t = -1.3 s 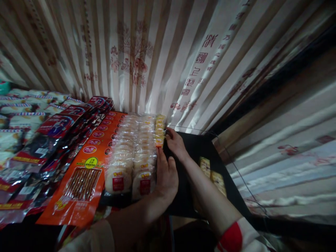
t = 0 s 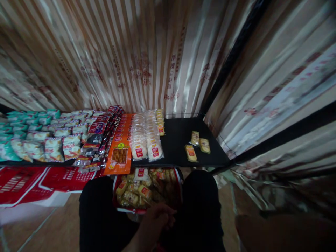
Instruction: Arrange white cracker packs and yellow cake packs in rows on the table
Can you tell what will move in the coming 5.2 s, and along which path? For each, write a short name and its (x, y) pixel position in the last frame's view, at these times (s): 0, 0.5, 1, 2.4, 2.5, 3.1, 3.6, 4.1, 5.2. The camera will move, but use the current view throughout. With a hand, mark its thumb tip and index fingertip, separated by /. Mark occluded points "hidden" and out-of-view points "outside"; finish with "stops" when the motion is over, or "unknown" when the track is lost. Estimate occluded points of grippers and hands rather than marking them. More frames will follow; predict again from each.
yellow cake pack: (191, 153) (191, 153) (191, 153) (164, 133) (164, 133) (163, 131) (163, 132) (162, 135) (162, 135)
yellow cake pack: (195, 138) (195, 138) (195, 138) (195, 138) (195, 138) (195, 138) (195, 138) (196, 137) (179, 141)
left hand: (169, 216)/(172, 214) (172, 221)/(175, 217) (173, 210)/(176, 207) (171, 146)/(166, 140) (170, 146)/(166, 140) (168, 138)/(164, 136) (169, 140)/(165, 134) (180, 144)/(178, 141) (178, 145)/(175, 142)

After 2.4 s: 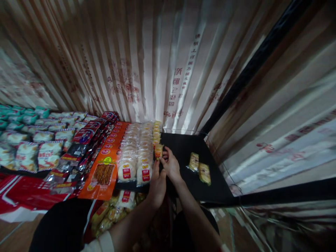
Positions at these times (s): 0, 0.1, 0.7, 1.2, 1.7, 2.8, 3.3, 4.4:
yellow cake pack: (194, 162) (194, 162) (194, 162) (194, 162) (194, 160) (174, 164) (162, 160) (158, 156)
left hand: (163, 170)/(159, 160) (163, 169)/(159, 159) (162, 159)/(157, 154) (163, 161)/(159, 152) (175, 168)/(173, 163) (172, 169)/(170, 164) (166, 174)/(162, 159) (168, 171)/(163, 158)
right hand: (162, 157)/(164, 147) (161, 157)/(163, 148) (160, 157)/(159, 149) (162, 158)/(159, 151) (195, 160)/(197, 156) (179, 164)/(175, 161) (164, 163)/(163, 159) (164, 162)/(161, 161)

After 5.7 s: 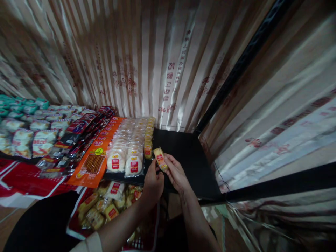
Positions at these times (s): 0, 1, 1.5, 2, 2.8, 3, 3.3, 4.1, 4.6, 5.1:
yellow cake pack: (160, 159) (152, 158) (153, 155) (147, 155) (147, 154) (146, 155) (147, 155) stops
white cracker pack: (115, 190) (115, 190) (115, 190) (115, 190) (115, 190) (115, 190) (115, 190) (115, 190) (116, 192) (109, 203)
left hand: (161, 174)/(160, 158) (156, 166)/(151, 166) (155, 177)/(153, 167) (154, 174)/(152, 161) (154, 173)/(150, 158) (153, 173)/(151, 158) (154, 174)/(153, 158) (108, 205)/(112, 192) (112, 202)/(116, 190) (102, 215)/(109, 209)
right hand: (165, 157)/(161, 156) (156, 161)/(157, 158) (156, 158)/(156, 156) (152, 158)/(151, 156) (151, 157)/(151, 160) (150, 157)/(151, 160) (151, 157)/(152, 161) (128, 206)/(128, 210) (122, 196)/(123, 189) (110, 199)/(115, 201)

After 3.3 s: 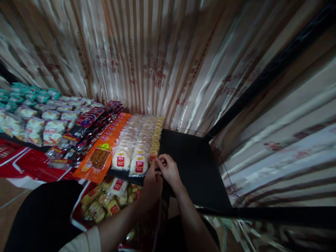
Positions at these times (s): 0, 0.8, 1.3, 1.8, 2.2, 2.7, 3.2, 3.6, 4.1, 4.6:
white cracker pack: (118, 186) (118, 186) (119, 189) (112, 199) (109, 202) (137, 170) (137, 168) (137, 166) (138, 164) (139, 164)
left hand: (160, 176)/(160, 160) (111, 201)/(115, 188) (114, 198)/(119, 187) (104, 211)/(112, 205) (102, 210)/(103, 197) (129, 175)/(129, 165) (127, 172)/(122, 159) (122, 170)/(118, 157) (122, 171)/(118, 157) (123, 185)/(130, 172)
right hand: (157, 159)/(158, 162) (131, 207)/(130, 210) (125, 194)/(126, 186) (113, 196)/(117, 198) (108, 213)/(112, 208) (139, 176)/(145, 166) (139, 178)/(138, 166) (137, 175)/(138, 163) stops

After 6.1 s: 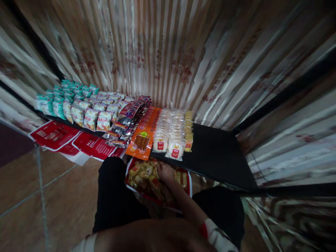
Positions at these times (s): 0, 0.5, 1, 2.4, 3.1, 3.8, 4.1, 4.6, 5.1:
yellow cake pack: hidden hidden (155, 164) (187, 174) (190, 151) stops
right hand: (159, 167)/(158, 163) (158, 165)/(159, 165) (157, 165)/(158, 164) (193, 177)/(193, 169) (196, 153)/(197, 145) (194, 153)/(193, 149) (194, 153)/(194, 153) (193, 153)/(192, 155) (193, 153)/(192, 155)

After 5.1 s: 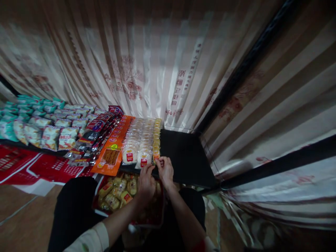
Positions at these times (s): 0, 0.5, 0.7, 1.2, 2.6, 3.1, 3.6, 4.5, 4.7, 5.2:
yellow cake pack: hidden hidden hidden hidden hidden hidden hidden hidden (143, 208) (154, 201)
red basket of cake packs: (129, 198) (129, 198) (129, 198) (129, 198) (142, 201) (142, 203) (145, 204) stops
left hand: (150, 178)/(155, 167) (146, 181)/(152, 169) (145, 185)/(152, 177) (116, 224)/(126, 222) (128, 232)/(134, 226) (129, 236)/(133, 230) (132, 238)/(136, 234) (133, 224)/(138, 208) (134, 219)/(136, 204) (148, 203)/(147, 200)
right hand: (158, 159)/(158, 162) (158, 159)/(158, 162) (159, 162)/(158, 162) (150, 211)/(151, 215) unknown

